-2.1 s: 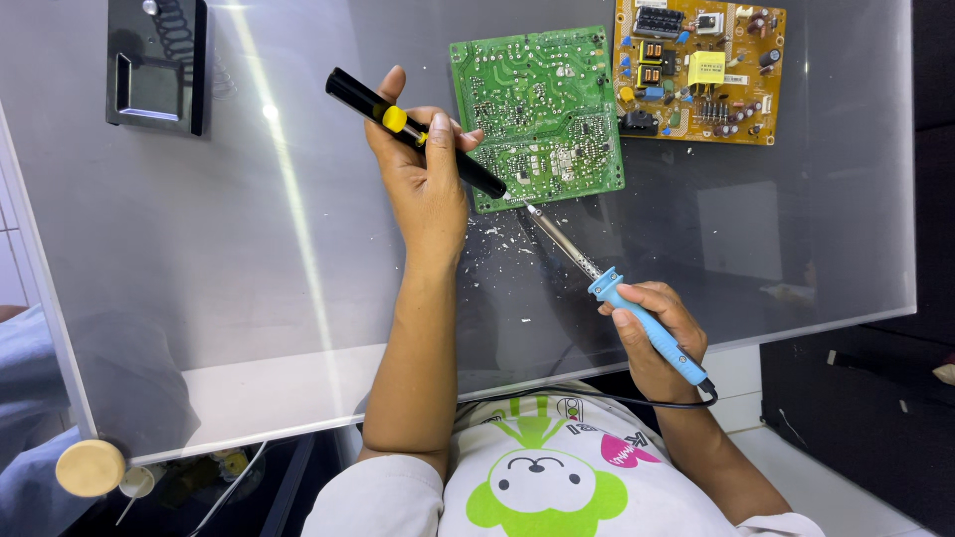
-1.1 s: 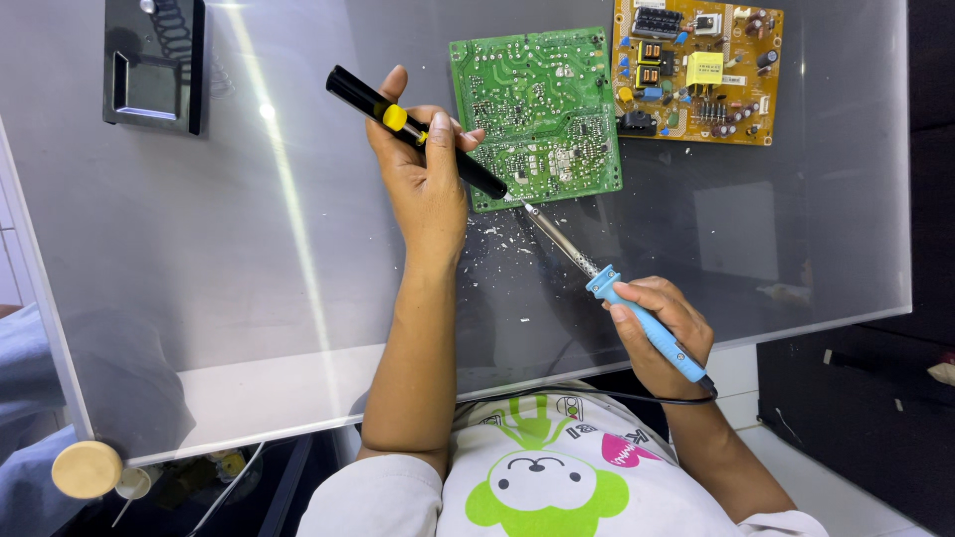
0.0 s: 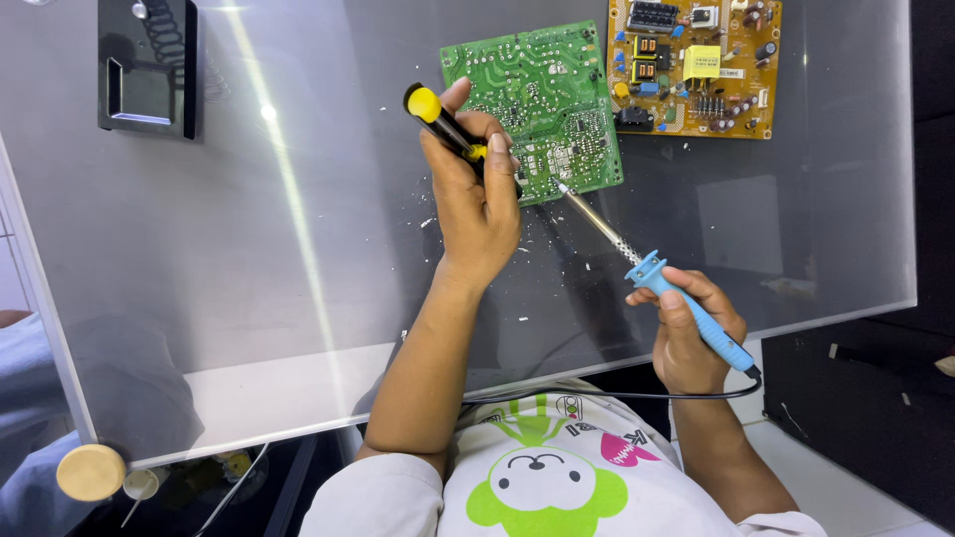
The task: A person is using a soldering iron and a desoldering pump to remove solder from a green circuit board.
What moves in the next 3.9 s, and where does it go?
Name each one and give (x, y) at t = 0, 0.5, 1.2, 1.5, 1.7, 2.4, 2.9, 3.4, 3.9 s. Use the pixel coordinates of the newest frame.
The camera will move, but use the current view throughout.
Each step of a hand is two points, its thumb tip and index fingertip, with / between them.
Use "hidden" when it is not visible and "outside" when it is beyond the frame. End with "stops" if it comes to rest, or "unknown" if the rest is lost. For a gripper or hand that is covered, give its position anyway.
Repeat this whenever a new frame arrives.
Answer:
black and yellow desoldering pump: (464, 143) (389, 180) (384, 169) (406, 159) (420, 157) (485, 149) (403, 187) (376, 181) (401, 167)
blue-handled soldering iron: (658, 283) (626, 300) (619, 297) (617, 300) (615, 300) (662, 284) (626, 301) (618, 300) (589, 305)
left hand: (494, 140)/(466, 92) (289, 172)/(406, 208) (344, 146)/(364, 127) (413, 133)/(394, 113) (440, 137)/(411, 109) (513, 151)/(492, 103) (300, 193)/(425, 216) (343, 158)/(344, 149) (415, 141)/(394, 126)
right hand: (667, 292)/(666, 273) (626, 308)/(629, 291) (619, 306)/(620, 290) (613, 311)/(612, 296) (610, 313)/(609, 299) (673, 294)/(673, 276) (628, 313)/(630, 298) (619, 309)/(621, 292) (586, 320)/(590, 303)

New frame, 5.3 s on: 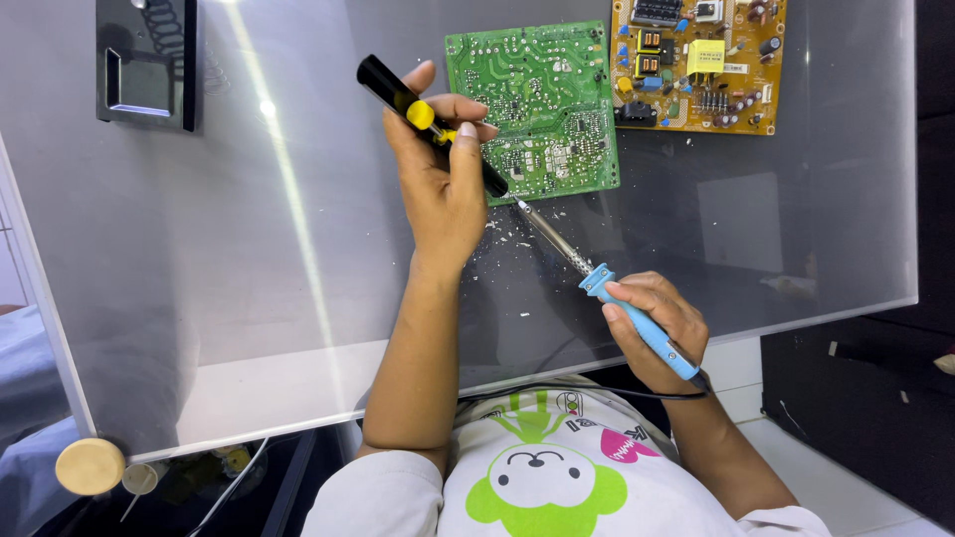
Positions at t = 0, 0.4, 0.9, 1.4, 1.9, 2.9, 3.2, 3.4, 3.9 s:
black and yellow desoldering pump: (434, 128) (436, 133) (481, 143) (407, 179) (376, 171) (399, 163) (403, 166) stops
blue-handled soldering iron: (610, 292) (613, 291) (649, 286) (634, 296) (615, 296) (666, 197) (653, 183) (653, 180) (672, 171)
left hand: (462, 127)/(429, 76) (464, 128)/(422, 74) (510, 148)/(494, 107) (312, 188)/(439, 205) (350, 149)/(351, 138) (394, 130)/(406, 133) (402, 131)/(412, 135) (406, 130)/(415, 135) (420, 136)/(422, 137)
right hand: (607, 304)/(608, 289) (612, 300)/(611, 289) (661, 294)/(660, 277) (637, 304)/(639, 288) (615, 305)/(618, 288) (717, 164)/(673, 180) (691, 145)/(653, 170) (686, 141)/(652, 166) (702, 129)/(672, 153)

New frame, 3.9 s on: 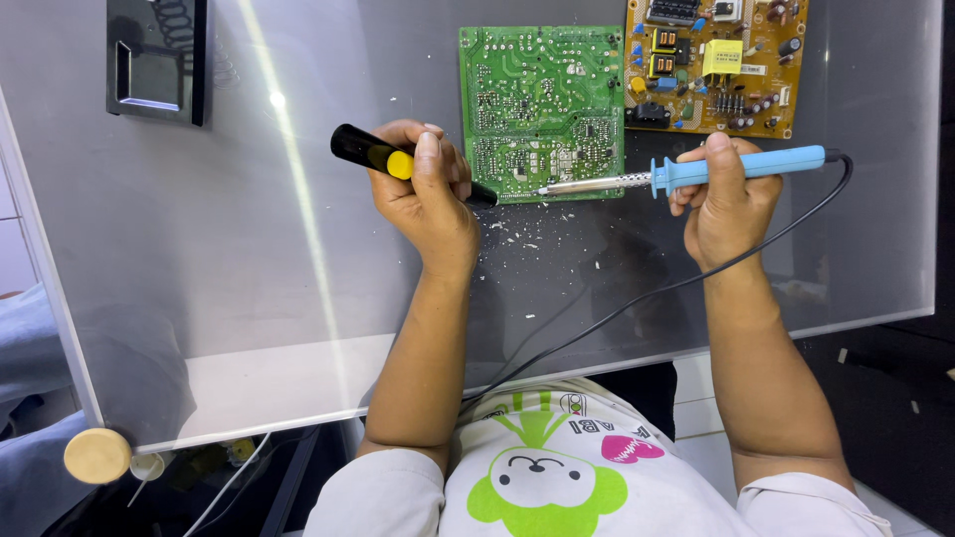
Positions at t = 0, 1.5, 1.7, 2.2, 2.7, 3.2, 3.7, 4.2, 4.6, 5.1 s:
black and yellow desoldering pump: (415, 167) (441, 162) (447, 164) (472, 170) (510, 145) (389, 177) (374, 171) (396, 146) (443, 143) (451, 141)
blue-handled soldering iron: (682, 175) (667, 183) (668, 192) (684, 210) (692, 215) (666, 235) (659, 250) (671, 252) (667, 258) (661, 256)
green circuit board: (543, 113) (543, 113) (543, 113) (543, 113) (543, 113) (543, 113) (543, 113) (544, 102) (548, 94) (551, 92)
left hand: (426, 137)/(428, 138) (470, 143)/(456, 132) (476, 147)/(463, 133) (503, 157)/(495, 141) (539, 158)/(533, 106) (307, 157)/(405, 198) (339, 150)/(343, 131) (436, 138)/(398, 103) (480, 137)/(450, 93) (483, 129)/(428, 69)
right hand: (714, 133)/(683, 157) (696, 151)/(671, 169) (690, 164)/(672, 182) (724, 189)/(696, 196) (731, 197)/(704, 205) (701, 220)/(677, 225) (689, 238)/(666, 240) (687, 247)/(675, 239) (697, 263)/(684, 245) (683, 259)/(672, 245)

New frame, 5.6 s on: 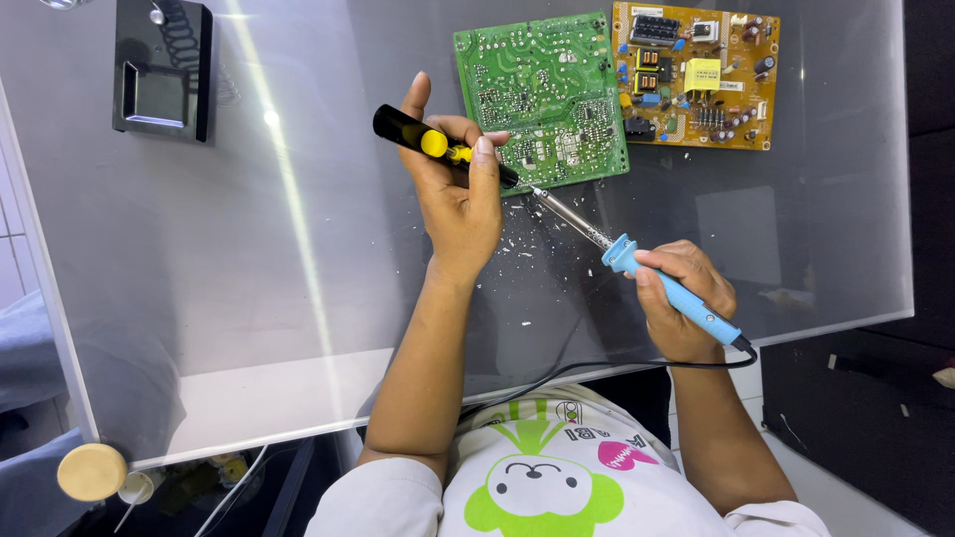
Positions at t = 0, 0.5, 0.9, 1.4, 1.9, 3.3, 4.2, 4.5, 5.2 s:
black and yellow desoldering pump: (446, 149) (457, 153) (479, 156) (404, 179) (384, 183) (438, 164) (521, 180) (412, 171) (402, 183)
blue-handled soldering iron: (637, 268) (633, 269) (648, 260) (649, 273) (640, 273) (619, 282) (663, 274) (638, 277) (625, 275)
left hand: (477, 140)/(418, 86) (488, 145)/(432, 88) (513, 151)/(465, 92) (314, 206)/(430, 190) (358, 164)/(355, 144) (447, 155)/(429, 122) (542, 171)/(533, 126) (333, 192)/(442, 174) (375, 163)/(385, 159)
right hand: (643, 263)/(641, 257) (631, 270)/(633, 263) (658, 257)/(651, 253) (666, 273)/(657, 267) (651, 274)/(646, 265) (614, 294)/(614, 283) (677, 280)/(671, 267) (650, 283)/(645, 272) (635, 282)/(633, 270)

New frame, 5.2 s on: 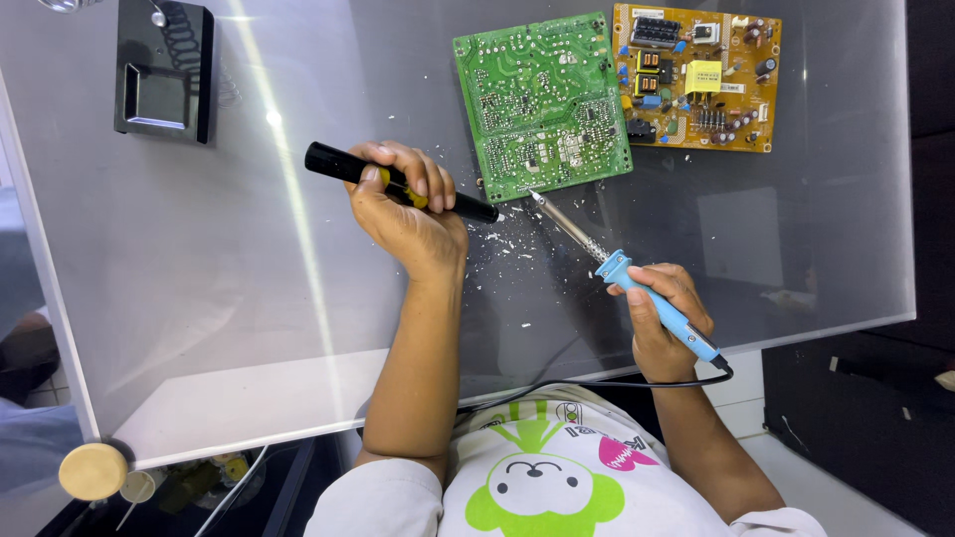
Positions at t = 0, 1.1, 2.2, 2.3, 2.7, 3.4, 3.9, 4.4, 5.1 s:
black and yellow desoldering pump: (403, 185) (446, 161) (471, 172) (449, 166) (408, 187) (393, 182) (414, 171) (425, 168) (471, 168)
blue-handled soldering iron: (625, 277) (619, 281) (646, 275) (641, 276) (634, 279) (628, 278) (625, 277) (631, 267) (678, 214)
left hand: (376, 165)/(386, 161) (477, 149)/(449, 121) (506, 163)/(482, 129) (482, 155)/(456, 126) (327, 185)/(430, 208) (369, 162)/(382, 147) (408, 156)/(406, 137) (437, 153)/(420, 132) (510, 164)/(488, 131)
right hand: (635, 285)/(633, 273) (624, 287)/(626, 278) (663, 286)/(655, 269) (654, 285)/(650, 269) (646, 286)/(643, 271) (640, 286)/(636, 272) (631, 283)/(629, 270) (629, 275)/(629, 265) (683, 206)/(679, 201)

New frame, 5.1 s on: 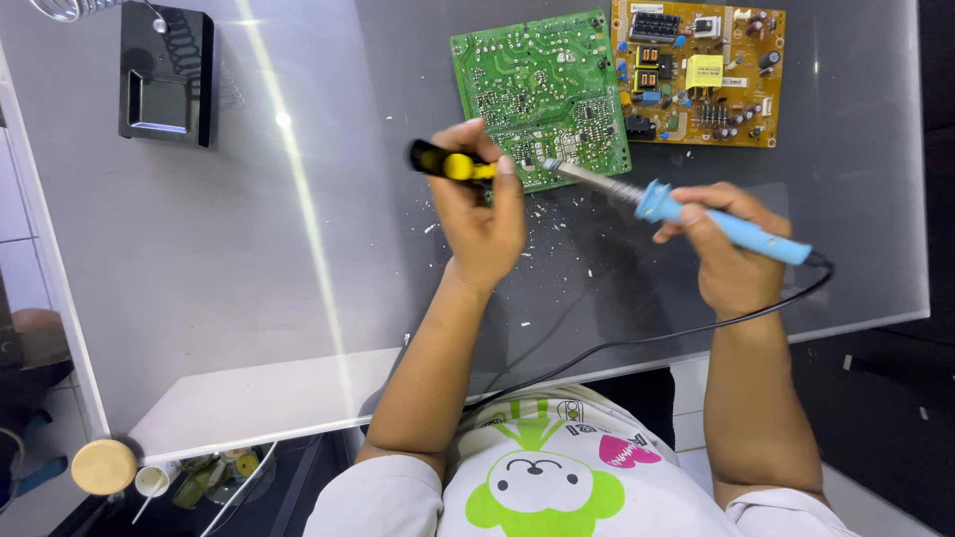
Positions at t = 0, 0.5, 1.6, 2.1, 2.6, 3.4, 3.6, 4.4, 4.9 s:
black and yellow desoldering pump: (463, 167) (428, 146) (405, 147) (413, 148) (422, 153) (438, 173) (388, 164) (366, 183) (408, 166)
blue-handled soldering iron: (676, 210) (859, 30) (645, 102) (647, 103) (649, 108) (698, 176) (680, 186) (674, 188) (686, 186)
left hand: (502, 163)/(479, 130) (454, 131)/(393, 86) (427, 126)/(370, 91) (439, 128)/(381, 92) (450, 133)/(395, 97) (465, 161)/(427, 123) (330, 185)/(421, 170) (333, 169)/(335, 152) (443, 149)/(409, 132)
right hand: (680, 203)/(676, 197) outside/(867, 59) (688, 31)/(645, 95) (671, 41)/(643, 89) (670, 49)/(640, 93) (760, 139)/(708, 170) (736, 149)/(689, 178) (728, 149)/(678, 175) (744, 152)/(693, 172)

